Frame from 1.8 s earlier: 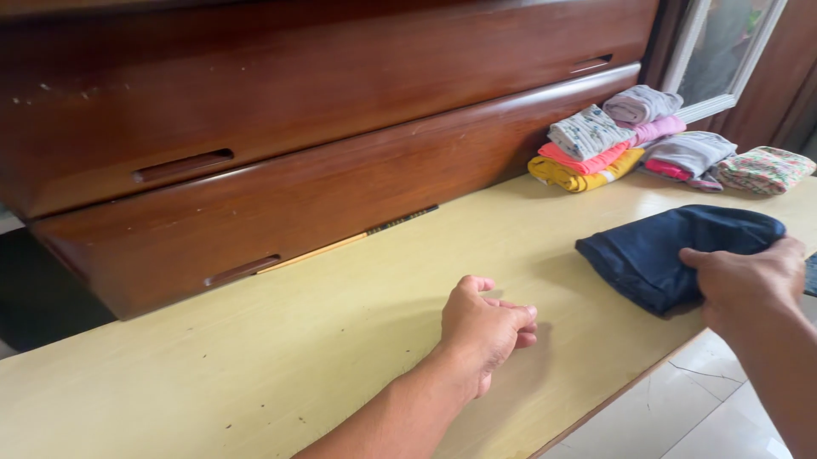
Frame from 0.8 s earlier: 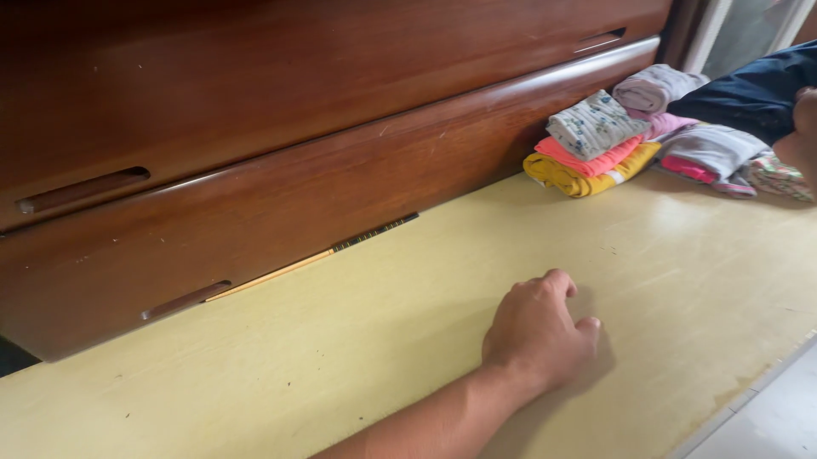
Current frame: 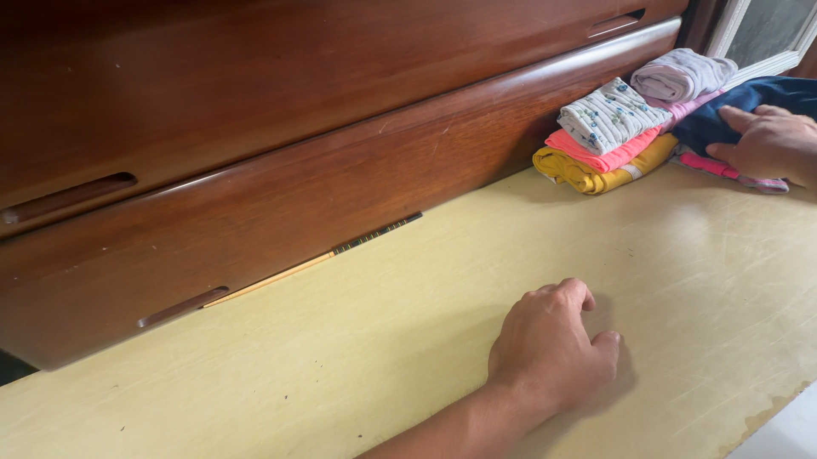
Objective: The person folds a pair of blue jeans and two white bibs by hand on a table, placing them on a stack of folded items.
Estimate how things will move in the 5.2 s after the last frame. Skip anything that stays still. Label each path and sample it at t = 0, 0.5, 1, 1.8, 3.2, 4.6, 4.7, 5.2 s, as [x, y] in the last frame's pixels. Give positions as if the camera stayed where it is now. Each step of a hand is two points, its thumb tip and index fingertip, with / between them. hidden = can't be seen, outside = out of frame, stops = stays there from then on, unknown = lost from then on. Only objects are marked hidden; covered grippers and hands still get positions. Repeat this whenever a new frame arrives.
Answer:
folded dark blue jeans: [753, 112] [784, 148] hidden hidden hidden hidden hidden hidden
left hand: [606, 342]/[581, 308] [588, 351]/[568, 310] [211, 450]/[205, 422] outside unknown
right hand: [703, 150]/[727, 105] [542, 223]/[541, 199] [185, 413]/[194, 400] unknown

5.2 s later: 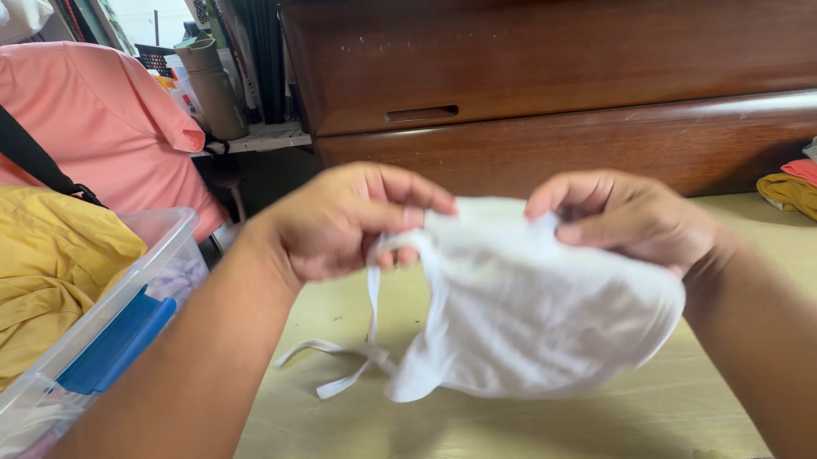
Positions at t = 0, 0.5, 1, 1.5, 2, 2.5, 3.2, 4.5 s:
white bib with ties: [536, 303] [495, 321] [482, 321] [495, 320] [503, 316] [502, 315] [509, 317] [520, 306]
left hand: [412, 221]/[442, 215] [466, 288]/[467, 273] [437, 329]/[434, 294] [400, 325]/[386, 353] [348, 311]/[336, 325] [375, 290]/[381, 260] [459, 385]/[457, 360] [465, 311]/[466, 335]
right hand: [562, 237]/[532, 217] [521, 270]/[524, 254] [479, 336]/[463, 290] [503, 327]/[481, 279] [460, 343]/[475, 279] [458, 316]/[463, 256] [554, 372]/[551, 342] [567, 371]/[556, 320]

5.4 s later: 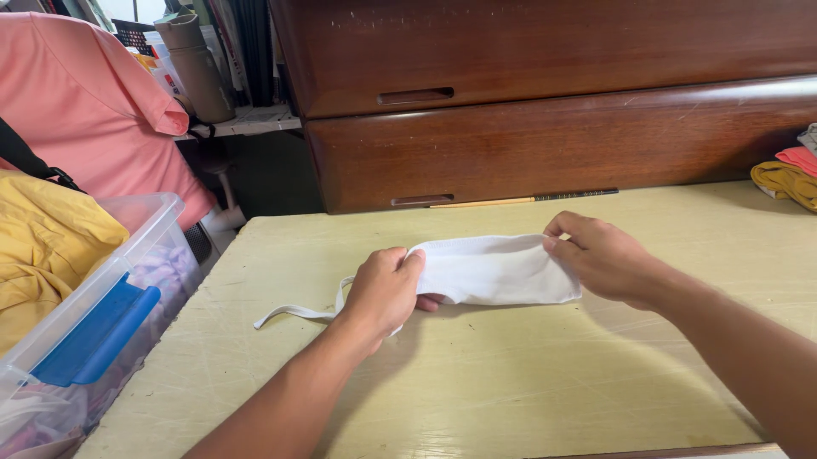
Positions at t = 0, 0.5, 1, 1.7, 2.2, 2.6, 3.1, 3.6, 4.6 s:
white bib with ties: [492, 270] [490, 272] [489, 273] [489, 273] [515, 289] [570, 285] [574, 292] [541, 298] [530, 293]
left hand: [421, 251]/[433, 279] [422, 269]/[410, 290] [440, 241]/[443, 232] [502, 303]/[479, 262] [443, 321]/[418, 294] [407, 315]/[400, 319] [434, 265]/[444, 270] [502, 211]/[512, 235] [453, 286]/[447, 284]
right hand: [544, 240]/[551, 252] [526, 245]/[543, 262] [505, 218]/[523, 218] [497, 290]/[499, 246] [538, 298]/[540, 254] [507, 313]/[485, 274] [463, 325]/[467, 273] [487, 282]/[468, 260] [580, 249]/[574, 256]

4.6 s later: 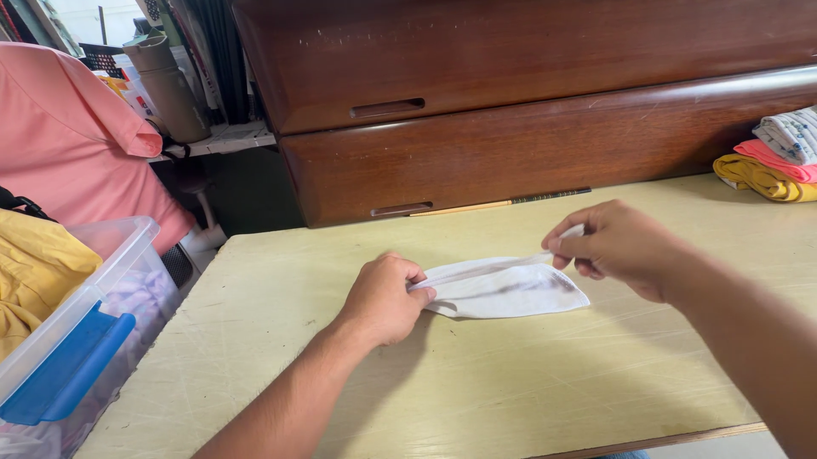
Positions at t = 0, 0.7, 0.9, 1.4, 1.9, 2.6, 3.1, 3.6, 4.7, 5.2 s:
white bib with ties: [500, 288] [489, 290] [498, 291] [490, 293] [489, 290] [478, 295] [473, 293] [476, 285] [472, 284] [481, 300]
left hand: [432, 287]/[426, 286] [437, 293]/[431, 272] [473, 308]/[475, 293] [469, 323]/[470, 321] [472, 324]/[474, 317] [513, 382]/[501, 323] [498, 369]/[496, 335] [487, 313]/[473, 335] [449, 293]/[445, 287] [456, 315]/[477, 313]
right hand: [551, 243]/[547, 250] [557, 281]/[546, 281] [568, 277]/[559, 280] [518, 289]/[498, 244] [541, 290]/[534, 284] [544, 317]/[513, 300] [521, 324]/[512, 312] [527, 329]/[504, 299] [477, 284]/[511, 281] [523, 315]/[503, 294]

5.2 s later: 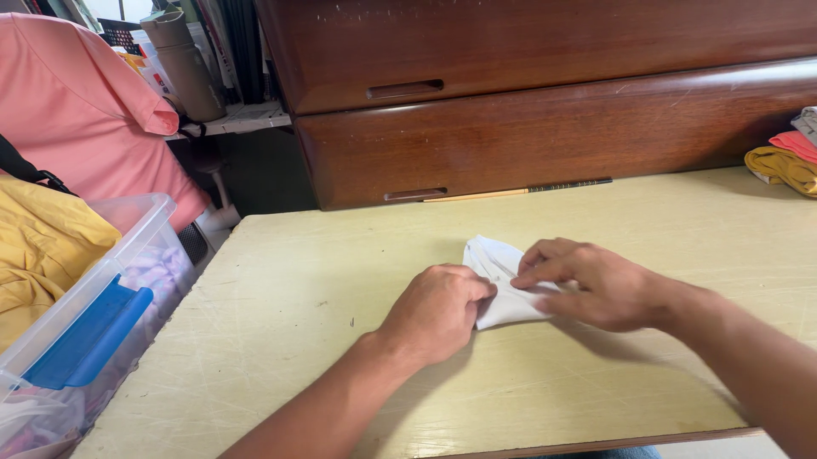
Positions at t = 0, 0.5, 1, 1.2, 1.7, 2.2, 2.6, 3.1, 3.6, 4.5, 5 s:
white bib with ties: [504, 286] [513, 285] [504, 268] [504, 270] [508, 274] [516, 260] [579, 260] [753, 252] outside outside outside
left hand: [474, 301]/[494, 299] [514, 331]/[500, 317] [472, 253]/[461, 268] [462, 254]/[456, 259] [478, 268]/[485, 267] [492, 282]/[490, 272] [544, 281]/[542, 277] [566, 286]/[594, 250] [612, 275]/[639, 248] [611, 274]/[636, 250] [583, 286]/[597, 261]
right hand: [540, 303]/[519, 282] [559, 283]/[551, 280] [522, 244]/[526, 249] [515, 246]/[526, 246] [501, 247]/[541, 247] [514, 283]/[519, 268] [554, 297]/[551, 275] [684, 321]/[669, 299] outside outside [607, 229]/[627, 213]

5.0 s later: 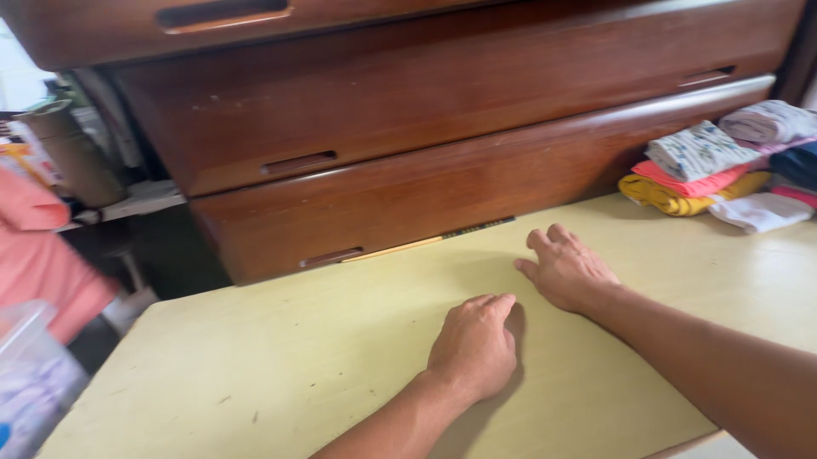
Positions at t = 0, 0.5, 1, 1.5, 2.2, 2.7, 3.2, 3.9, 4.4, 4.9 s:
white bib with ties: hidden outside outside outside outside outside outside [147, 340] [290, 330] [272, 330]
left hand: [498, 328]/[509, 299] [294, 367]/[296, 333] outside outside outside outside outside [123, 356]/[108, 301] [165, 377]/[184, 339] [74, 383]/[79, 358]
right hand: [517, 263]/[534, 244] [328, 333]/[333, 300] outside/[39, 424] outside outside outside outside [308, 207]/[290, 225] [429, 230]/[430, 253] [298, 326]/[295, 282]

